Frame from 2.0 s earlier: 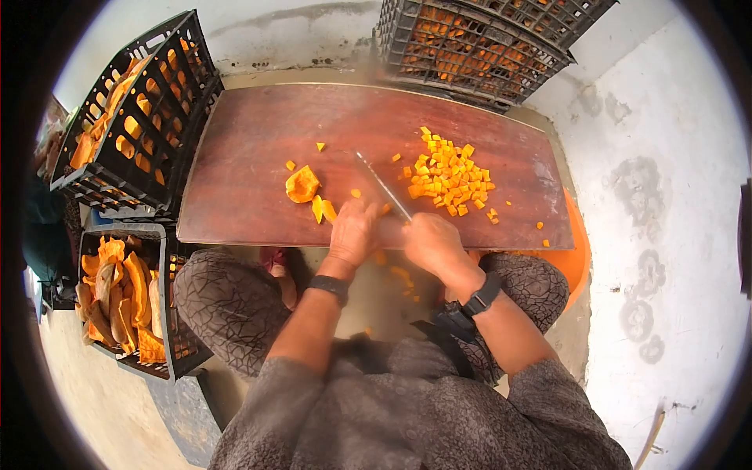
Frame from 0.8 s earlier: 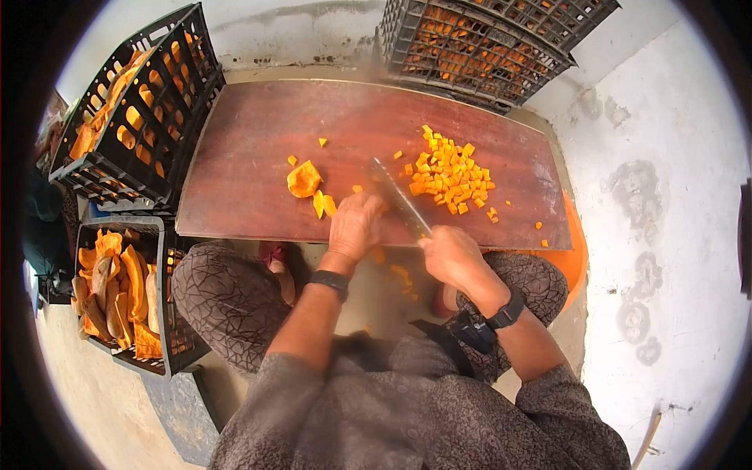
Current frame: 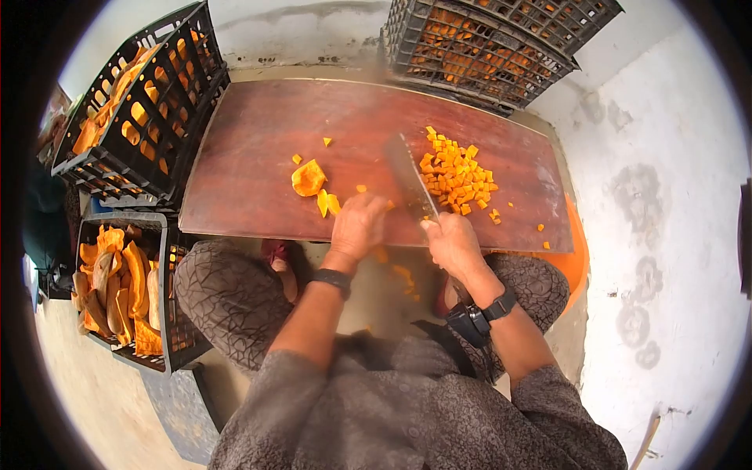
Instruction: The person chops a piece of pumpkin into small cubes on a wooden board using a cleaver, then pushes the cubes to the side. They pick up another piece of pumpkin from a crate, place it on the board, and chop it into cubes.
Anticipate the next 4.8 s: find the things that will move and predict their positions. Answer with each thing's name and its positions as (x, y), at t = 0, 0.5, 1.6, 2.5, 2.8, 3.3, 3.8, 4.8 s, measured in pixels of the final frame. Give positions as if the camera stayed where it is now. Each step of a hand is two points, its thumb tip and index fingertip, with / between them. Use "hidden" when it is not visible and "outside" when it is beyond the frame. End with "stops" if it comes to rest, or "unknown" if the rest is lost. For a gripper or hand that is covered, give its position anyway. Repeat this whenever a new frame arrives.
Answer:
steel cleaver: (411, 176) (402, 200) (427, 172) (408, 197) (411, 195) stops
thin pumpkin slice: (334, 204) (334, 204) (334, 204) (336, 202) (334, 199) (362, 200) (386, 211) (390, 222)
thin pumpkin slice: (322, 203) (322, 203) (322, 203) hidden hidden (355, 192) (366, 197) (366, 197)
left hand: (379, 213)/(383, 205) (379, 212)/(383, 208) (381, 211)/(391, 194) (347, 211)/(335, 191) (345, 208)/(335, 193) (359, 217)/(362, 201) (388, 242)/(393, 206) (386, 237)/(396, 215)
right hand: (425, 221)/(434, 233) (423, 242)/(436, 249) (436, 219)/(437, 233) (422, 238)/(431, 247) (424, 237)/(430, 246) unknown

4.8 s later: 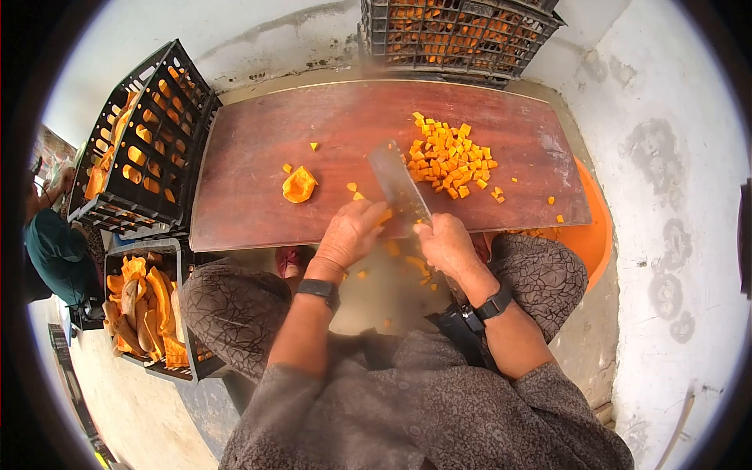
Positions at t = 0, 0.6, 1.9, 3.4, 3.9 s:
steel cleaver: (399, 182) hidden (398, 191) (397, 190) (403, 202)
thin pumpkin slice: (384, 216) hidden (384, 199) hidden hidden
left hand: (379, 232)/(384, 209) (380, 240)/(389, 213) (376, 212)/(378, 204) stops

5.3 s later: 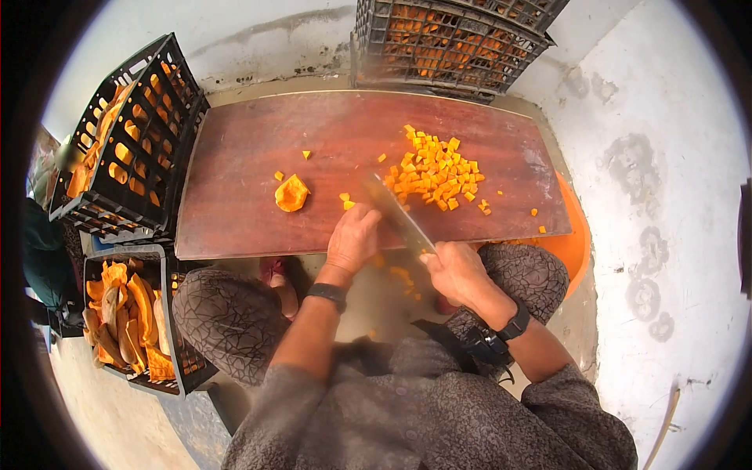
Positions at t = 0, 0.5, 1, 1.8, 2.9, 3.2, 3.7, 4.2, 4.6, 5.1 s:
steel cleaver: (398, 214) (394, 211) (394, 188) (402, 202) (393, 200) (392, 201) (388, 200) (380, 182) (385, 199) (379, 207)
thin pumpkin slice: (349, 204) (349, 204) (349, 204) (369, 208) (372, 210) (372, 210) (371, 210) (372, 209) (369, 213) hidden
left hand: (371, 227)/(378, 219) (371, 229)/(377, 221) (372, 227)/(382, 212) (357, 219)/(360, 202) (362, 216)/(362, 211) stops
right hand: (424, 257)/(436, 261) (416, 259)/(426, 263) (410, 238)/(415, 249) (418, 246)/(426, 258) (412, 243)/(424, 256) (413, 244)/(427, 255) (414, 243)/(424, 251) (400, 226)/(411, 232) (408, 242)/(422, 247) (406, 251)/(416, 255)

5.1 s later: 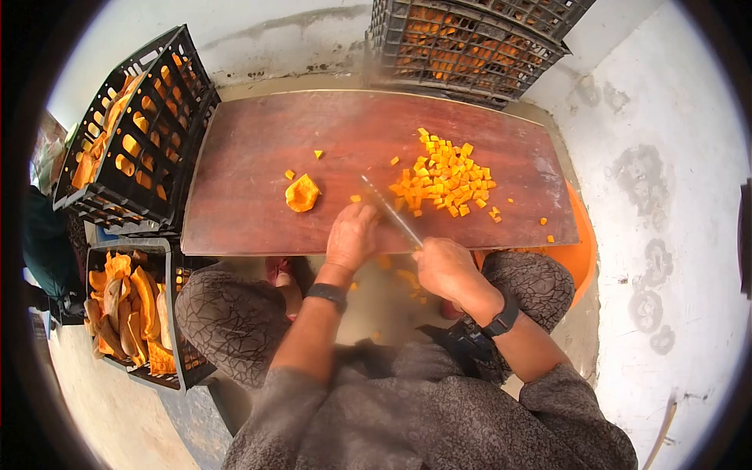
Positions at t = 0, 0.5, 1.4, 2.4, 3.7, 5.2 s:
steel cleaver: (391, 211) (390, 186) (398, 212) (386, 191) (418, 194) (399, 213)
large pumpkin chunk: (302, 193) (302, 193) (302, 193) (302, 193) (368, 210) (376, 219)
left hand: (374, 221)/(376, 214) (373, 222)/(377, 214) (374, 223)/(375, 216) (372, 221)/(375, 215) (375, 234)/(364, 208) (382, 238)/(380, 220)
right hand: (416, 257)/(426, 261) (408, 234)/(414, 242) (422, 259)/(436, 267) (404, 237)/(411, 243) (432, 235)/(441, 246) (421, 259)/(436, 265)

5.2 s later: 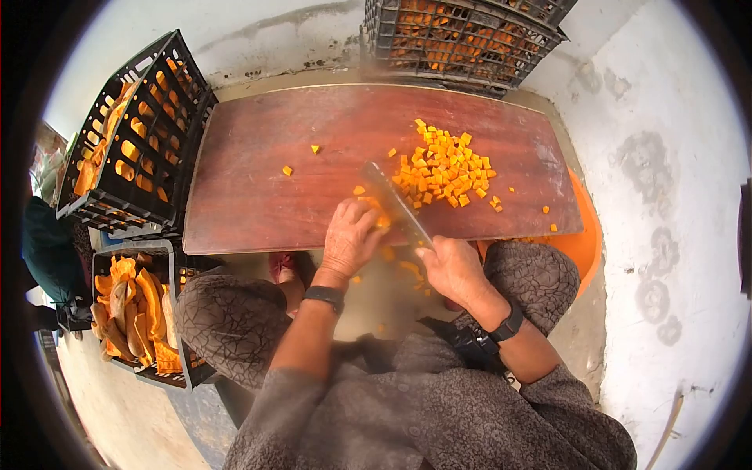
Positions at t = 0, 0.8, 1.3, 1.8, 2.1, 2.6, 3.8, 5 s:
steel cleaver: (396, 204) (393, 203) (384, 189) (375, 180) (376, 175) (392, 191) (375, 181) (380, 185)
right hand: (419, 251)/(435, 256) (415, 250)/(428, 251) (409, 234)/(418, 240) (403, 223)/(408, 225) (400, 218)/(408, 222) (416, 239)/(433, 245) (404, 228)/(411, 230) (406, 231)/(413, 233)

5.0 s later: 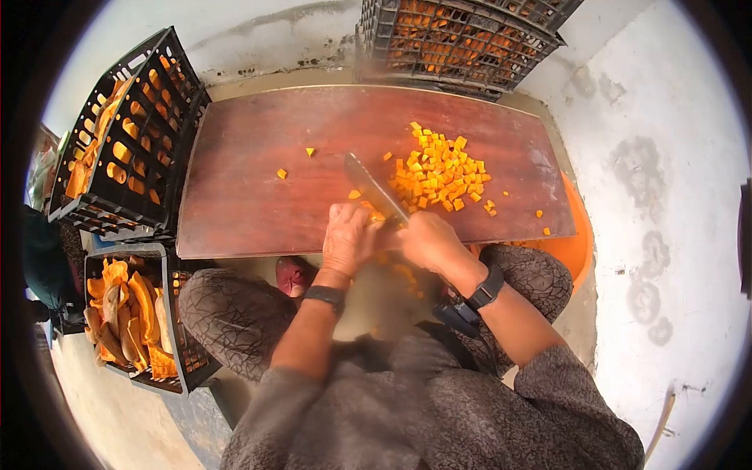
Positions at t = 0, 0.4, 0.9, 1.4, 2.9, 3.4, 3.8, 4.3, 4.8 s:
steel cleaver: (376, 189) (350, 179) (378, 183) (394, 203) (382, 197) (380, 201) (385, 207) (387, 210) (386, 204)
right hand: (403, 236)/(409, 238) (376, 220)/(385, 218) (401, 225)/(410, 229) (422, 251)/(436, 256) (406, 243)/(421, 246) (401, 248)/(412, 254) (408, 256)/(423, 259) (411, 259)/(427, 262) (408, 254)/(419, 263)

